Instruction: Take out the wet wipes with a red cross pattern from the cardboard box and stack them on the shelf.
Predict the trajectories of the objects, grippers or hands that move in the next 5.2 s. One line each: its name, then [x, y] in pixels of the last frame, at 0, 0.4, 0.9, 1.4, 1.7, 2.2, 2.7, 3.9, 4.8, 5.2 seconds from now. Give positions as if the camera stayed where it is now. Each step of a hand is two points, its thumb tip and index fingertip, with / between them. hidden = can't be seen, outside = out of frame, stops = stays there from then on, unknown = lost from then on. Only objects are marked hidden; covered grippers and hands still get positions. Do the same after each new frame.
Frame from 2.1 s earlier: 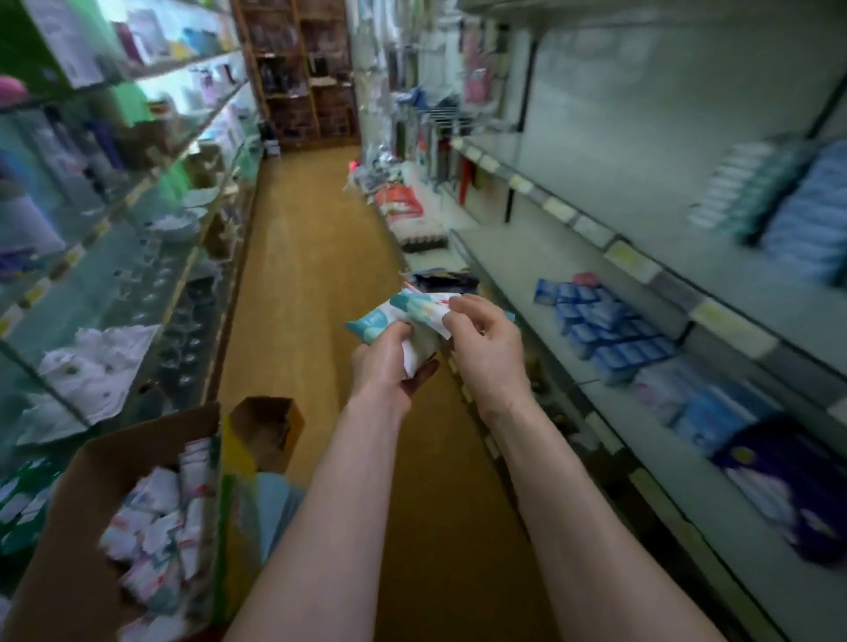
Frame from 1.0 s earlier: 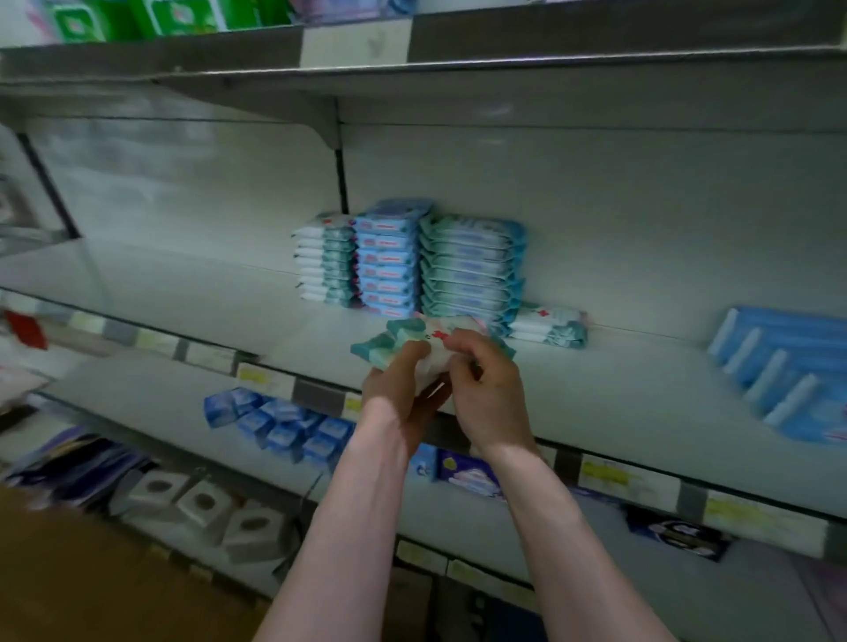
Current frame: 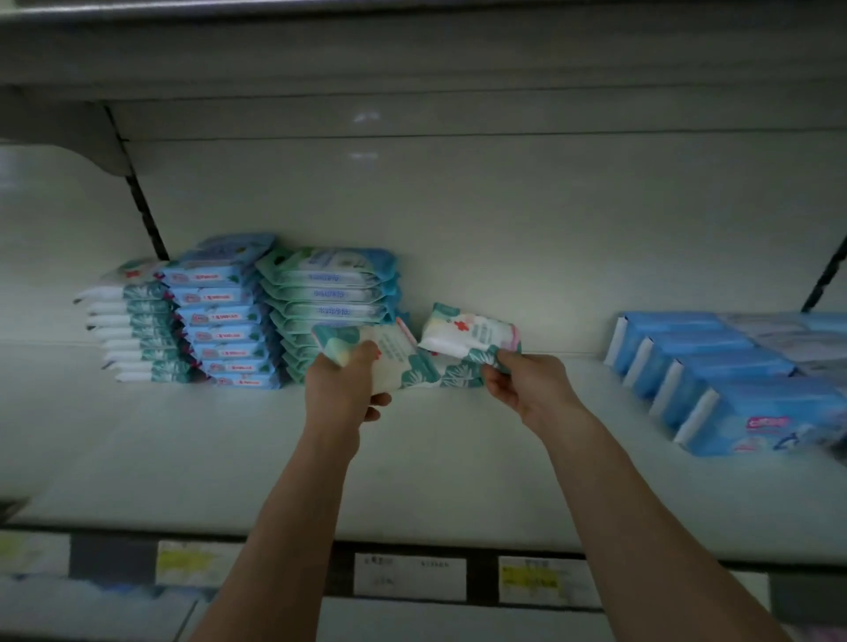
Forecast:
white and teal red-cross wet wipes pack: [470, 334] [447, 343] [446, 352] [445, 363] stops
white and teal red-cross wet wipes pack: [380, 356] [359, 368] [452, 341] stops
left hand: [370, 345]/[370, 352] [347, 362]/[348, 369] [441, 335]/[439, 343] [415, 316]/[417, 319] [417, 366]/[409, 334] [409, 341]/[406, 338] [415, 341]/[418, 333] [424, 347]/[428, 336] [264, 381]/[265, 361] [73, 509]/[87, 478]
right hand: [492, 355]/[488, 361] [476, 351]/[472, 362] [482, 315]/[477, 339] [471, 329]/[476, 338] [479, 334]/[480, 345] [471, 326]/[471, 354] [483, 374]/[491, 367] [470, 342]/[461, 339] [293, 383]/[292, 371] [141, 489]/[142, 474]

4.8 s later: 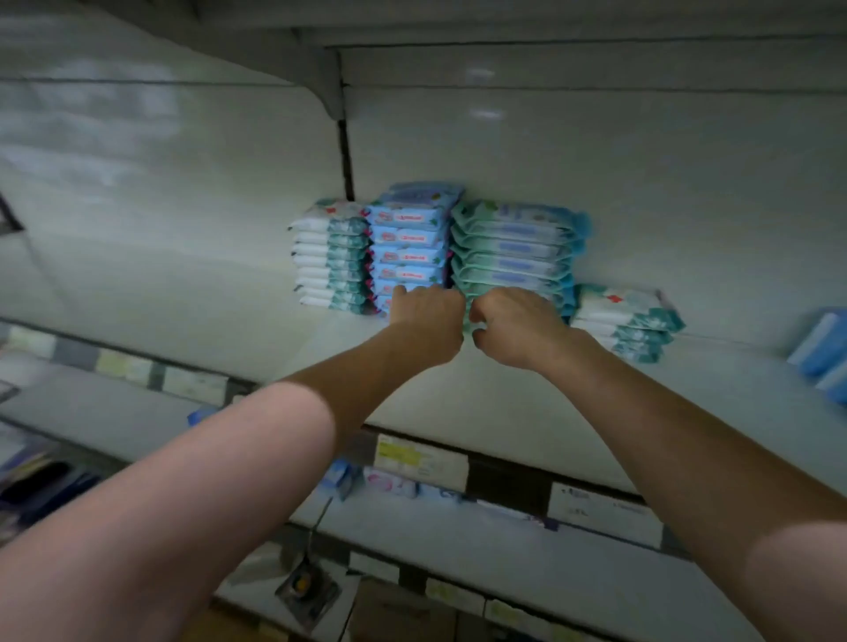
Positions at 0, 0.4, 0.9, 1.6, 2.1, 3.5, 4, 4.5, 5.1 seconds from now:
left hand: [453, 320]/[450, 303] [327, 395]/[327, 374] outside unknown
right hand: [483, 325]/[476, 315] [375, 390]/[368, 379] outside unknown

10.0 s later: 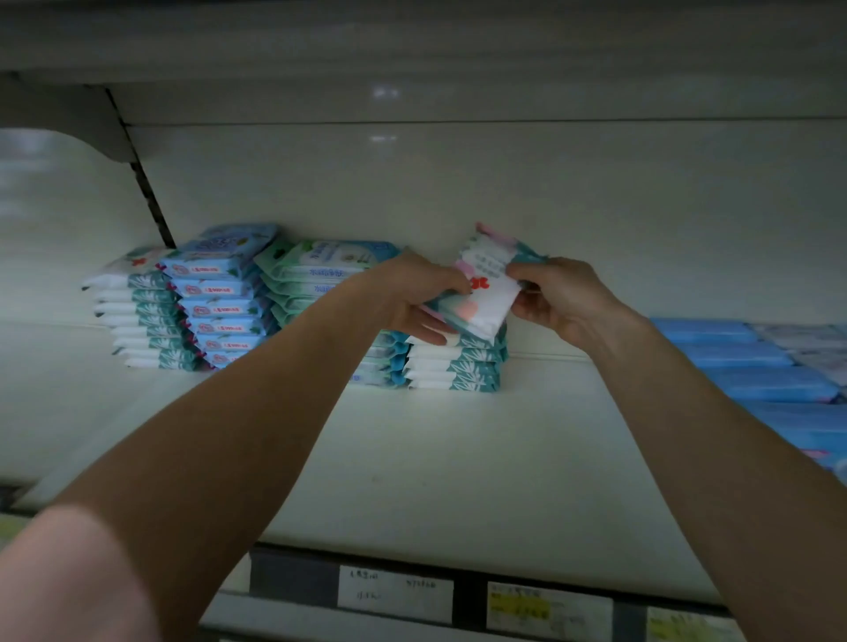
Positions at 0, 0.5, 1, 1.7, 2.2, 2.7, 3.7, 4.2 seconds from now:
white and teal red-cross wet wipes pack: [482, 283] [473, 295] [458, 312] [469, 319] [457, 320] [457, 320] [457, 320] hidden
left hand: [473, 291]/[458, 295] [443, 267]/[444, 266] [419, 309]/[427, 303] [441, 321]/[448, 299] [442, 317]/[448, 296] [418, 313]/[424, 311] [139, 536]/[130, 515] unknown
right hand: [506, 271]/[509, 269] [498, 312]/[497, 314] [499, 312]/[508, 336] [498, 318]/[511, 322] [492, 345]/[480, 316] [475, 326]/[457, 297] [211, 533]/[195, 502] unknown

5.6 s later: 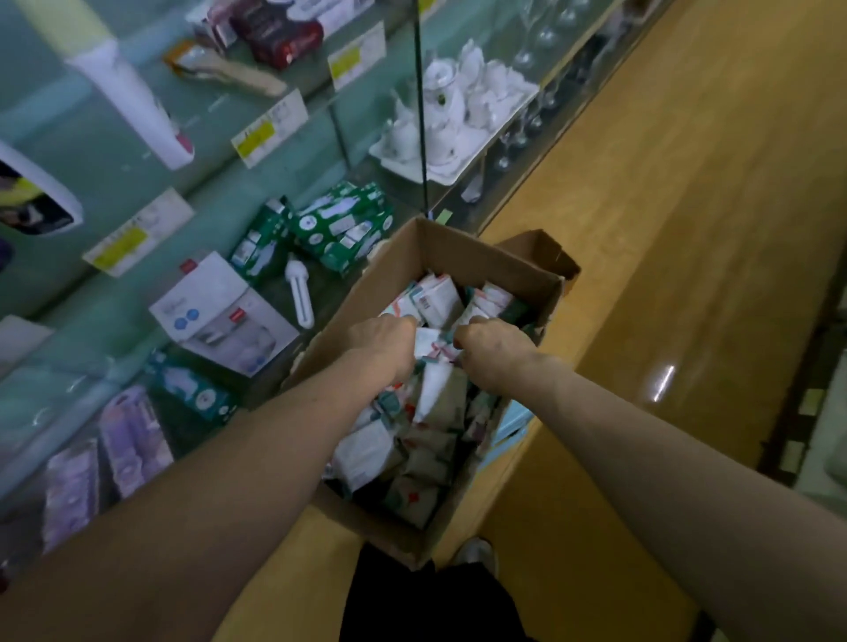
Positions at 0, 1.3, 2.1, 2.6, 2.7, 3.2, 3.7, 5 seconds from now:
white and teal red-cross wet wipes pack: [441, 393] [441, 393] [441, 393] [421, 427] [422, 428] [423, 367] [468, 292] hidden
white and teal red-cross wet wipes pack: [430, 344] [417, 343] [407, 344] [415, 349] [417, 351] [392, 332] [419, 294] hidden
left hand: [409, 347]/[407, 327] [423, 364]/[422, 369] [401, 345]/[390, 329] [407, 352]/[398, 336] [409, 355]/[400, 340] [389, 335]/[368, 324] [434, 308]/[422, 304] unknown
right hand: [465, 346]/[462, 346] [438, 364]/[435, 366] [427, 402]/[432, 378] [421, 447]/[441, 396] [420, 447]/[443, 395] [430, 374]/[450, 366] [492, 315]/[504, 274] unknown

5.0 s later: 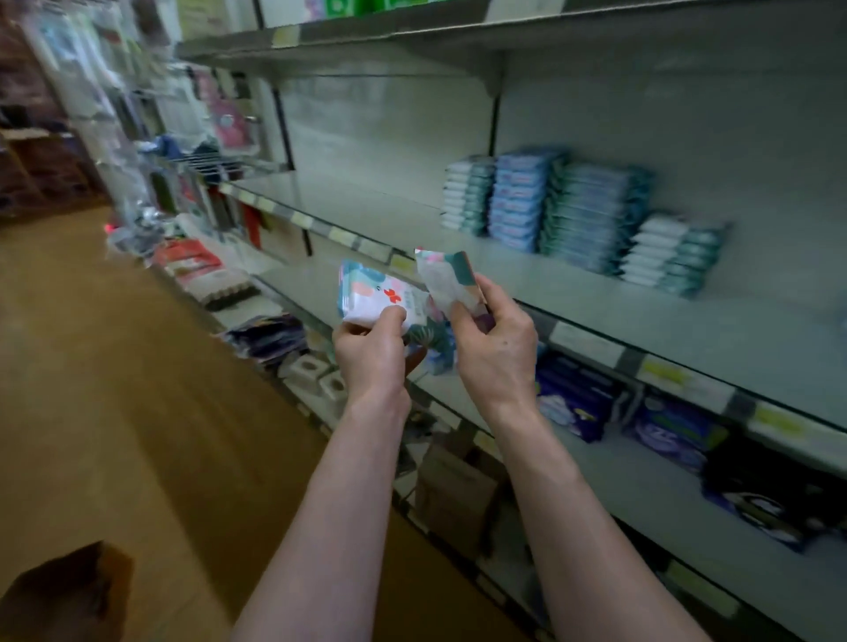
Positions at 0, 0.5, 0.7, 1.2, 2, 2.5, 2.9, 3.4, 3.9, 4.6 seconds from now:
white and teal red-cross wet wipes pack: [450, 282] [545, 224] [556, 208] [618, 201] [710, 186] [689, 195] stops
white and teal red-cross wet wipes pack: [386, 299] [502, 228] [530, 211] [582, 217] [634, 154] [664, 152] [672, 159] [717, 180] [699, 196] [699, 203]
left hand: [401, 312]/[379, 308] [524, 250]/[522, 244] [553, 231]/[559, 229] [609, 218]/[609, 221] [648, 166]/[635, 159] [679, 164]/[667, 159] [683, 169]/[678, 170] [691, 141]/[679, 150] [658, 185]/[659, 186] [668, 205]/[677, 197]
right hand: [452, 302]/[455, 268] [546, 244]/[551, 223] [553, 228]/[556, 212] [671, 212]/[670, 224] [739, 219]/[741, 220] [723, 220]/[719, 224] [728, 211]/[745, 224] [748, 188]/[740, 178] [728, 201]/[738, 197] [706, 228]/[723, 205]

